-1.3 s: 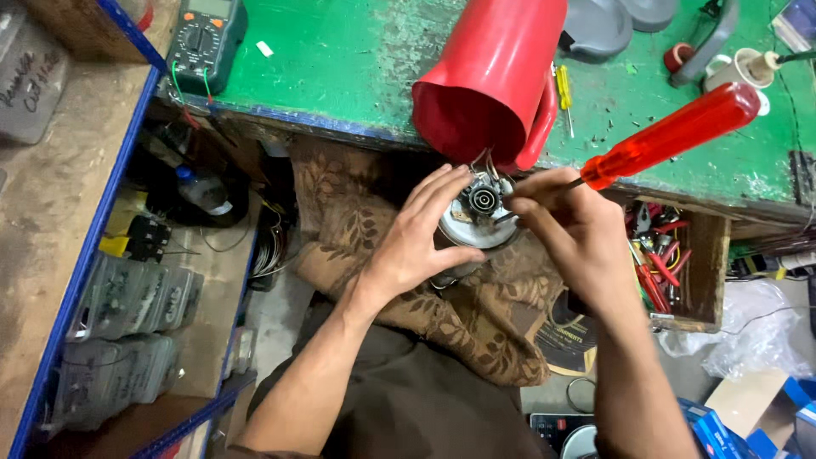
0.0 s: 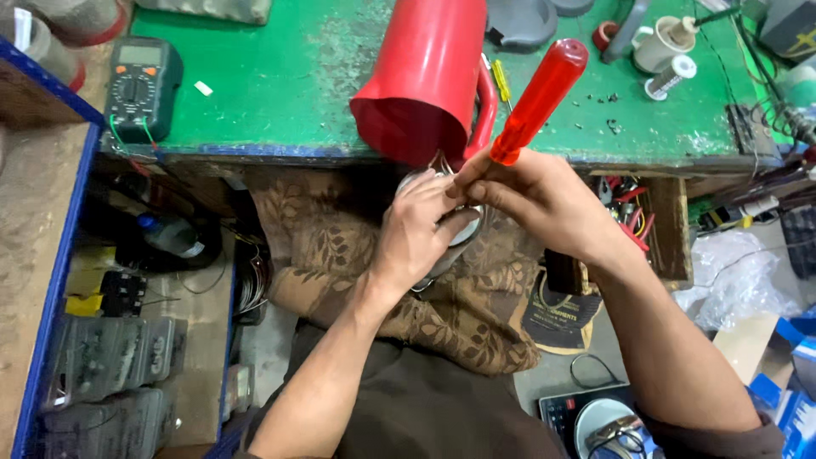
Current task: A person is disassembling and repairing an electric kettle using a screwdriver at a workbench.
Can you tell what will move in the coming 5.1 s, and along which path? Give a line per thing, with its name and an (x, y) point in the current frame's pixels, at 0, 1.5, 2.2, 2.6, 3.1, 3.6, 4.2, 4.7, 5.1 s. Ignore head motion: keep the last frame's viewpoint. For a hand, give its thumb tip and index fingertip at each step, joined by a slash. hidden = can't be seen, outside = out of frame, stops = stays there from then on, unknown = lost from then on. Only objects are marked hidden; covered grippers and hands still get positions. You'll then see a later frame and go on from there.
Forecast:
large red-handled screwdriver: (520, 128) (543, 148) (654, 219) (639, 244) (630, 250) (626, 255) (513, 112) (495, 109) (497, 109)
left hand: (480, 219)/(471, 202) (362, 158)/(365, 133) (326, 127)/(328, 122) (410, 223)/(411, 213) (426, 233)/(430, 225) (429, 238)/(432, 232) (450, 249)/(430, 189) stops
right hand: (467, 186)/(456, 174) (483, 201)/(472, 198) (552, 223)/(548, 207) (537, 241)/(537, 225) (527, 244)/(522, 231) (518, 248)/(518, 234) (437, 186)/(447, 174) stops

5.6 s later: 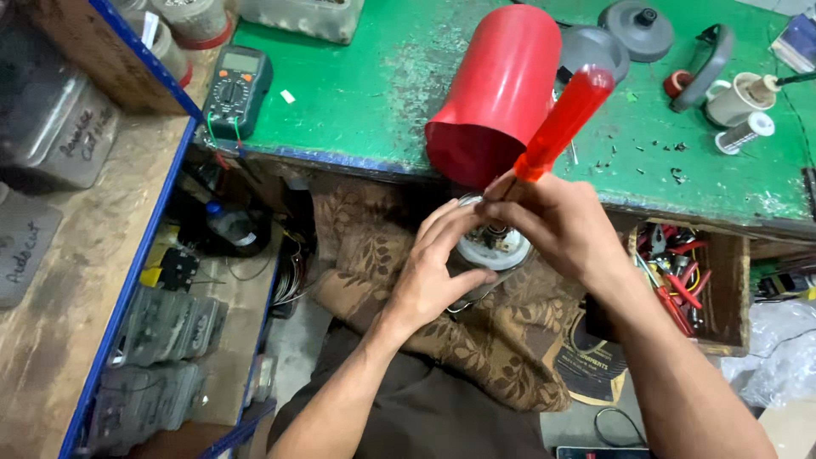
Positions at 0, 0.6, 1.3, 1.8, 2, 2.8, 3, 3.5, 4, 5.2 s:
large red-handled screwdriver: (548, 143) (547, 147) (556, 139) (541, 146) (556, 148) (539, 146) (526, 153) (570, 152) (543, 145) (567, 148)
steel inner kettle pot with heating base: (488, 247) (491, 257) (491, 254) (499, 253) (499, 253) (492, 259) (500, 265) (509, 255) (510, 246) (518, 252)
left hand: (498, 279)/(486, 216) (498, 281)/(484, 220) (500, 280)/(488, 219) (502, 280)/(488, 219) (501, 282)/(488, 220) (498, 264)/(485, 217) (493, 227)/(494, 224) (511, 278)/(504, 207) (508, 281)/(506, 214) (516, 290)/(512, 216)
right hand: (483, 212)/(485, 204) (492, 208)/(483, 190) (488, 204)/(494, 192) (491, 204)/(493, 194) (489, 205)/(499, 193) (483, 209)/(487, 202) (486, 222)/(493, 185) (568, 155)/(556, 118) (519, 158)/(535, 103) (546, 172)/(553, 107)

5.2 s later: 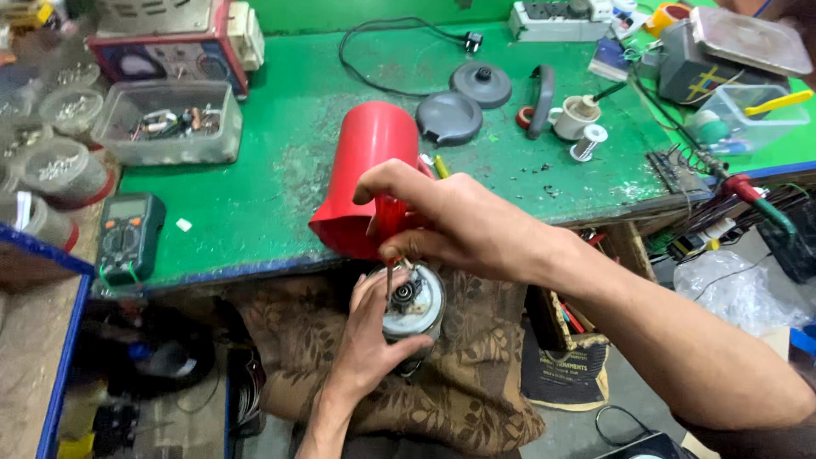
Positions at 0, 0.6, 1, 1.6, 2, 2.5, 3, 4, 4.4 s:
large red-handled screwdriver: (390, 227) (422, 227) (420, 231) (426, 235) (428, 236) (427, 236) (420, 241) (432, 243) (653, 287)
left hand: (433, 342)/(407, 275) (446, 345)/(424, 276) (443, 342)/(420, 277) (445, 339)/(426, 283) (444, 339)/(426, 283) (443, 337)/(423, 284) (437, 341)/(422, 286) (426, 339)/(408, 279) (351, 338)/(325, 291)
right hand: (382, 251)/(366, 199) (416, 247)/(397, 189) (414, 252)/(398, 195) (418, 261)/(402, 202) (425, 262)/(407, 201) (423, 261)/(407, 202) (424, 255)/(396, 210) (434, 264)/(433, 190) (676, 286)/(667, 273)

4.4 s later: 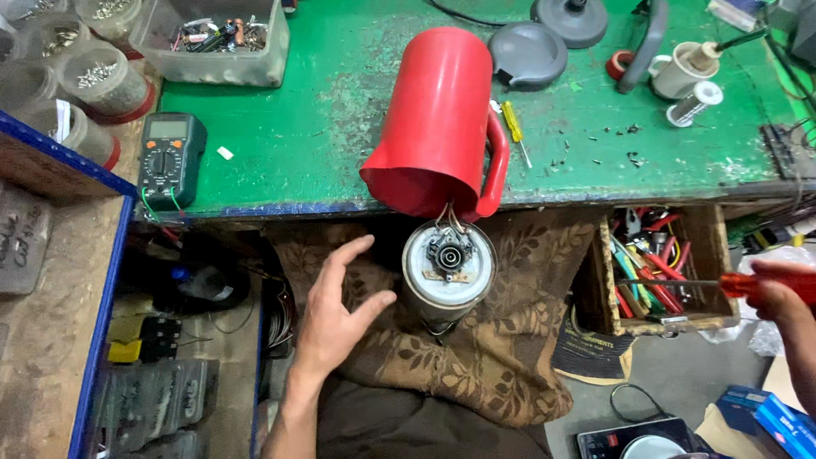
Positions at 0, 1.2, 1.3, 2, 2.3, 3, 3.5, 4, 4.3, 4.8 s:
large red-handled screwdriver: (739, 284) (638, 297) (634, 299) (623, 298) stops
red plastic kettle shell: (433, 122) (433, 122) (433, 122) (433, 122) (433, 122) (422, 132) (451, 145) (455, 165) (429, 143) (366, 132)
steel inner kettle pot with heating base: (445, 277) (445, 277) (445, 277) (436, 278) (439, 274) (439, 275) (454, 283) (455, 279) (445, 262) (422, 252)
left hand: (392, 294)/(369, 241) (374, 268)/(362, 235) (372, 266)/(360, 233) (375, 184)/(351, 132) (368, 208)/(347, 181) (389, 184)/(359, 147) (404, 177)/(401, 114) (407, 183)/(401, 135) (396, 174)/(374, 132) (328, 164)/(314, 108)
right hand: (771, 289)/(761, 272) (628, 304)/(634, 290) (618, 304)/(624, 292) (460, 318)/(469, 267) (463, 316)/(468, 273) (447, 324)/(469, 274) (464, 331)/(501, 285) (449, 336)/(479, 275) (453, 313)/(482, 255) (460, 293)/(454, 291)

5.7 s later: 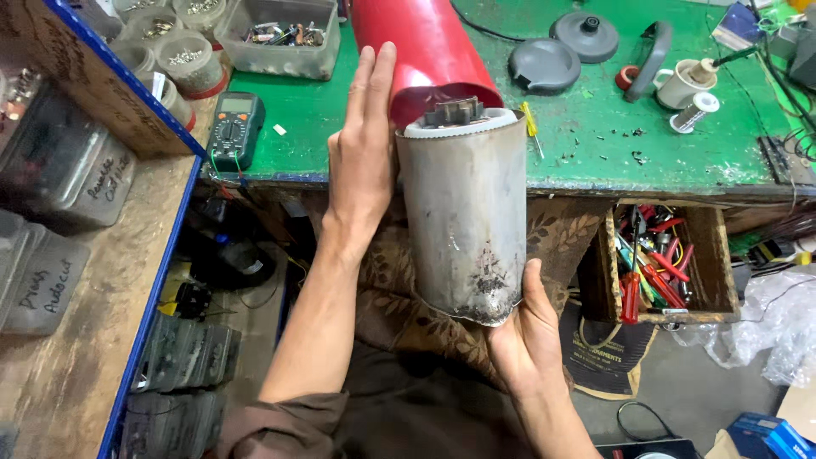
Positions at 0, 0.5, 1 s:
steel inner kettle pot with heating base: (464, 214) (471, 226) (473, 231)
left hand: (369, 134)/(388, 50) (381, 136)/(396, 54) (393, 148)/(382, 80)
right hand: (535, 264)/(505, 243) (544, 271)/(512, 249) (549, 271)/(516, 246)

